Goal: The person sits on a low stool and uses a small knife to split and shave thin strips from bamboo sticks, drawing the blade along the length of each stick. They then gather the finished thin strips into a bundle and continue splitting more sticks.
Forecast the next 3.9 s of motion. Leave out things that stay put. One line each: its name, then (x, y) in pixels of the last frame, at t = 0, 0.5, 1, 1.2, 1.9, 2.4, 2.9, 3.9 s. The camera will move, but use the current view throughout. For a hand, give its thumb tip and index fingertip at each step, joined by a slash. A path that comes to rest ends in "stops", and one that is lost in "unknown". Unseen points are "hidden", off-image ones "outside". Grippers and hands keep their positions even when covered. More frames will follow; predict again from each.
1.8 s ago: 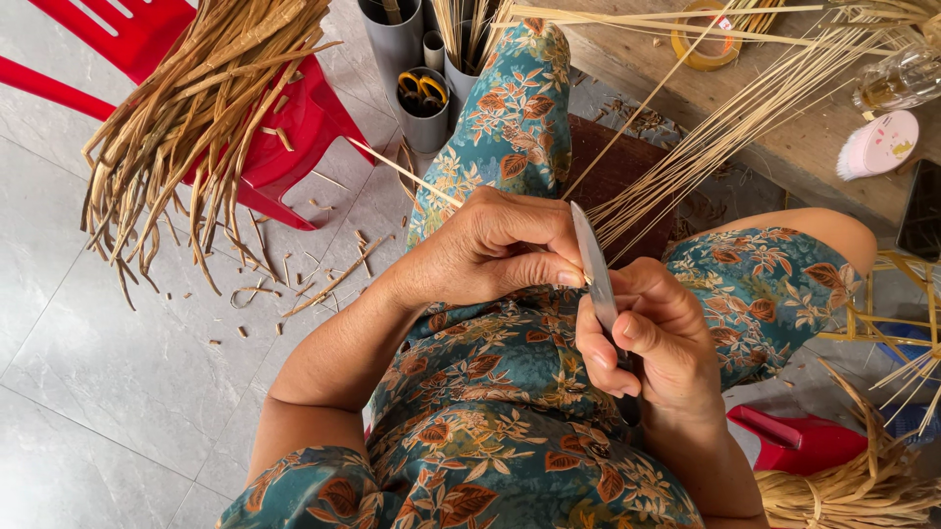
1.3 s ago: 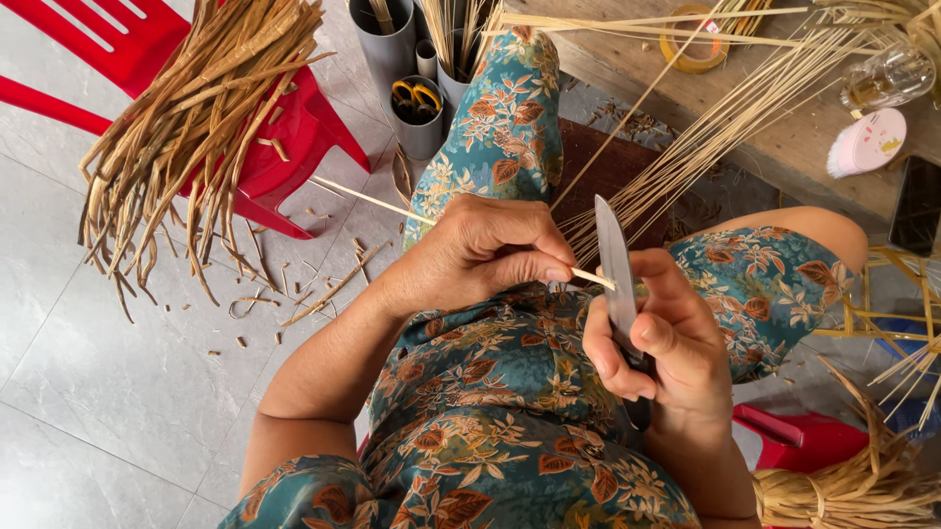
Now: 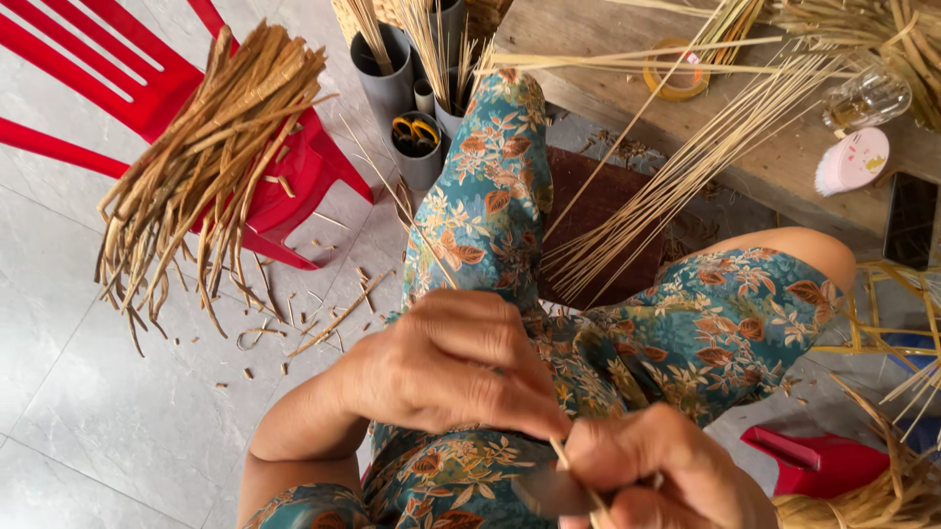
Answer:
small knife with black handle: (566, 492) (567, 335) (531, 314) (557, 292) (667, 221) (700, 209) (770, 204) outside
thin bamboo stick: (478, 316) (559, 290) (640, 181) (657, 175) (655, 233) (654, 238) (658, 253) (562, 279)
left hand: (515, 422)/(546, 426) (527, 378)/(500, 330) (513, 353)/(476, 371) (506, 353)/(459, 359) (515, 332)/(533, 309) (579, 286)/(572, 313) (517, 325)/(510, 346) (468, 334)/(468, 354)
right hand: (636, 516)/(606, 475) (607, 380)/(601, 340) (530, 336)/(575, 277) (559, 306)/(603, 276) (650, 241)/(693, 216) (680, 227)/(718, 195) (749, 220)/(783, 190) outside

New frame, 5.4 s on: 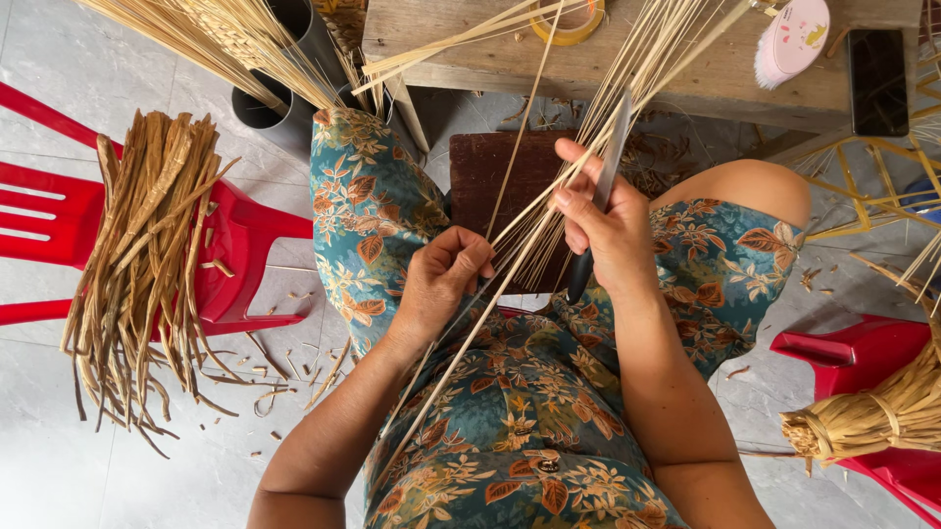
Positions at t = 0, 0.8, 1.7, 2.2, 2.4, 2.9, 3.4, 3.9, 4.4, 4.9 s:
small knife with black handle: (600, 198) (575, 177) (712, 183) (878, 272) (925, 324) (903, 308) (782, 130) (747, 168) (754, 180) (844, 201)
thin bamboo stick: (507, 231) (485, 205) (378, 170) (282, 130) (276, 130) outside outside outside outside outside
thin bamboo shaving: hidden hidden (606, 171) (789, 200) (881, 254) (893, 228) (678, 178) (702, 176) (702, 196) (796, 276)
left hand: (483, 245)/(490, 255) (467, 220)/(476, 224) (268, 101)/(295, 104) (139, 113)/(147, 89) (143, 110)/(146, 80) (289, 10)/(287, 16) outside outside outside (540, 42)/(520, 46)
right hand: (561, 192)/(562, 148) (549, 168)/(533, 165) (719, 147)/(701, 158) outside outside outside (758, 99)/(756, 86) (719, 145)/(713, 135) (728, 157)/(722, 148) (900, 149)/(887, 151)

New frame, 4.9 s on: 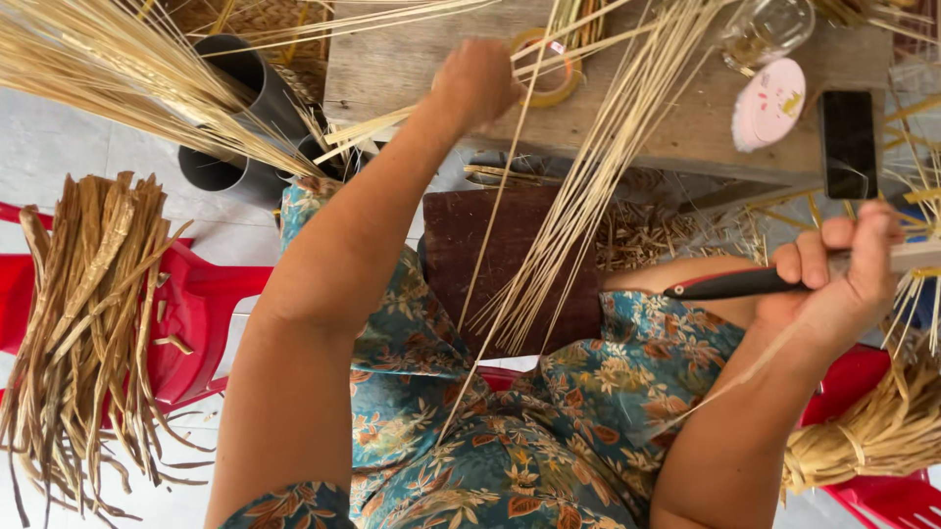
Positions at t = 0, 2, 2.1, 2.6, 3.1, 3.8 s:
small knife with black handle: (823, 269) hidden (882, 458) (737, 448) (733, 429) (525, 477)
thin bamboo stick: (478, 85) (287, 292) (321, 297) (431, 357) (389, 433) (361, 465)
left hand: (513, 87)/(492, 89) (239, 295)/(241, 279) (269, 300)/(275, 284) (354, 337)/(378, 356) (488, 411)/(503, 388) (470, 416)/(467, 397)

